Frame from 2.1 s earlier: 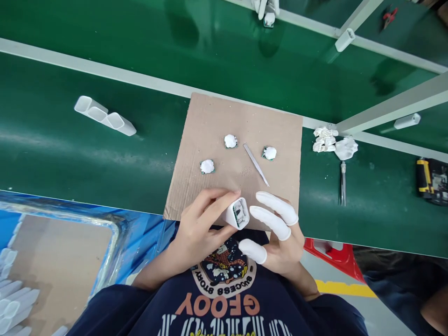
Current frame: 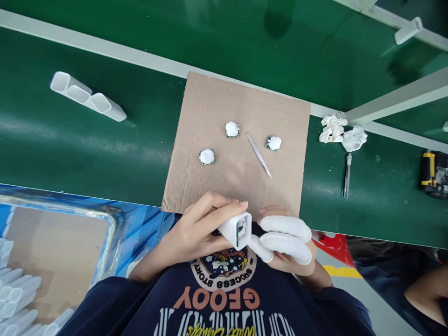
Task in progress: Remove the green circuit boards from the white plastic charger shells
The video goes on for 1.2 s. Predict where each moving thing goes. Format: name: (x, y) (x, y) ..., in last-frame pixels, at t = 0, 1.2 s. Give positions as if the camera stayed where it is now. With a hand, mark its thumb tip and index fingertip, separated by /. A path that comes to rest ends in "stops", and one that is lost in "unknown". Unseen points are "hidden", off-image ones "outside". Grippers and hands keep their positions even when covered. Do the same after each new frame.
white plastic charger shell: (236, 230) (222, 232)
left hand: (239, 228)/(250, 200) (226, 260)/(251, 213)
right hand: (256, 237)/(253, 242) (249, 230)/(244, 236)

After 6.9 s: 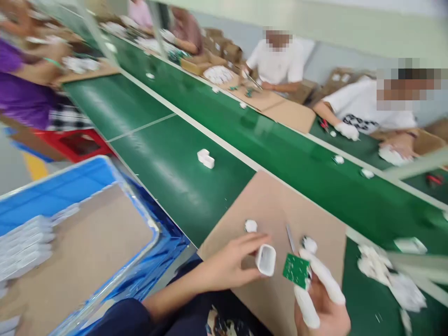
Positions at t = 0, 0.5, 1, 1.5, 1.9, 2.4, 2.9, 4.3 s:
white plastic charger shell: (266, 259) (270, 289) (276, 288) (273, 289) (274, 289) (277, 289) (280, 292) (268, 275)
green circuit board: (297, 271) (309, 315) (293, 308) (283, 301) (281, 296) (279, 288) (282, 293) (276, 278)
left hand: (268, 278)/(276, 240) (282, 305)/(278, 280) (270, 295)/(290, 264) (275, 305)/(287, 272) (277, 300)/(290, 272) (277, 300)/(290, 274) (279, 307)/(292, 273) (267, 275)/(275, 267)
right hand: (297, 286)/(311, 262) outside/(340, 319) (288, 333)/(317, 317) (281, 331)/(299, 302) (281, 320)/(283, 299) (278, 321)/(287, 294) (292, 317)/(307, 288) (280, 291)/(284, 275)

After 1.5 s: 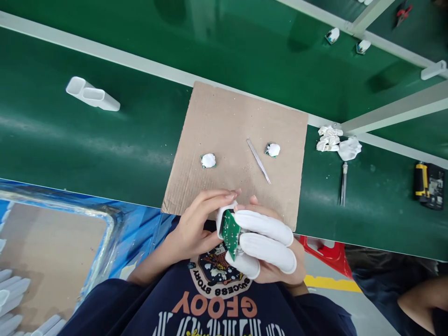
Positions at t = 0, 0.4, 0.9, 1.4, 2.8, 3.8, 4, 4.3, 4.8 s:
white plastic charger shell: (225, 220) (227, 219) (234, 215) (236, 215) (222, 204) (220, 205) (221, 207) stops
green circuit board: (230, 233) (230, 228) (232, 215) (239, 215) (231, 205) (232, 208) (233, 208) stops
left hand: (234, 228)/(235, 198) (235, 224)/(240, 196) (237, 220)/(243, 196) (241, 224)/(245, 193) (226, 203)/(227, 197) (232, 205)/(224, 198) (231, 208)/(229, 199) stops
right hand: (238, 251)/(238, 240) (235, 246)/(229, 233) (234, 245)/(236, 222) (247, 235)/(257, 207) (238, 213)/(235, 202) (242, 201)/(232, 200) (240, 200)/(231, 201) (241, 201)/(233, 203) (238, 201)/(234, 206)

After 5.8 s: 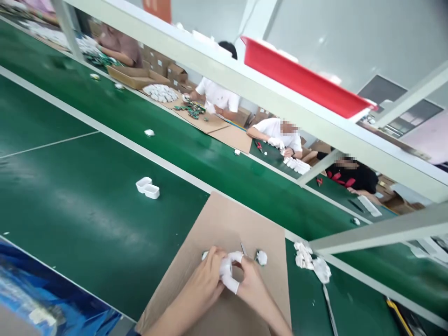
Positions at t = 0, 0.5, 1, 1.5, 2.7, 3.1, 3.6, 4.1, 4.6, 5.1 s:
white plastic charger shell: (225, 268) (267, 204) (353, 260) stops
white plastic charger shell: (151, 191) (151, 191) (157, 192) (188, 269) (208, 308) (225, 321) outside outside outside outside
green circuit board: (205, 256) (205, 256) (212, 259) (223, 266) outside outside outside outside stops
left hand: (215, 275)/(229, 260) (155, 195)/(156, 189) (158, 196)/(159, 192) (186, 273)/(194, 267) (232, 321)/(211, 304) outside/(235, 295) outside/(237, 310) outside/(238, 306) outside/(239, 303) outside/(242, 308)
right hand: (223, 273)/(223, 265) (263, 202)/(267, 198) (212, 269)/(211, 268) (228, 274)/(222, 272) outside/(262, 318) outside/(269, 322) outside outside/(247, 330) outside/(242, 328) outside

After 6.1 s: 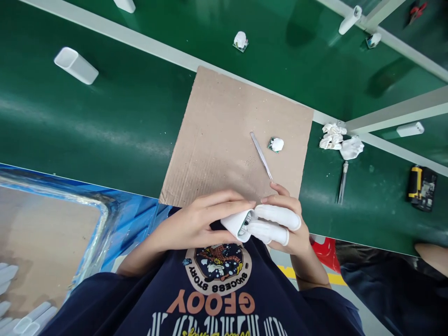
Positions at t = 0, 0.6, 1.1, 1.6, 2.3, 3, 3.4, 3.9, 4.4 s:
white plastic charger shell: (238, 224) (241, 215) (310, 83) (333, 89) stops
green circuit board: (246, 227) (246, 215) hidden hidden hidden hidden hidden hidden hidden
white plastic charger shell: (76, 65) (76, 65) (76, 65) (84, 66) (224, 191) (242, 224) (242, 210) (235, 213) (233, 210)
green circuit board: (240, 41) (240, 41) (240, 41) outside (265, 196) (278, 206) (258, 222) (237, 221) (235, 216)
left hand: (242, 239)/(266, 205) (245, 241)/(255, 189) (95, 85)/(9, 43) (97, 71)/(79, 46) (232, 201)/(237, 172) (252, 245)/(257, 215) (244, 216)/(250, 195) (240, 219)/(243, 196) (239, 216)/(243, 194)
right hand: (258, 234)/(256, 217) (244, 218)/(242, 203) (311, 68)/(318, 66) (272, 59)/(276, 53) (263, 219)/(271, 185) (283, 226)/(289, 192) (260, 244)/(284, 223) (240, 239)/(260, 224) (238, 235)/(250, 217)

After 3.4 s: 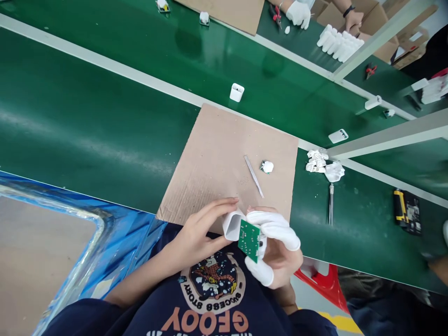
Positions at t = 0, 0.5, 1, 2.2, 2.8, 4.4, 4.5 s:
green circuit board: (250, 240) (231, 236) (229, 232) (236, 230) (234, 233) hidden hidden
left hand: (234, 231)/(239, 210) (230, 233)/(233, 211) (230, 230)/(233, 209) (239, 248)/(242, 212) (234, 250)/(249, 217) outside outside
right hand: (246, 255)/(263, 232) (229, 252)/(243, 232) (227, 247)/(236, 227) (245, 242)/(248, 228) (245, 244)/(236, 234) unknown

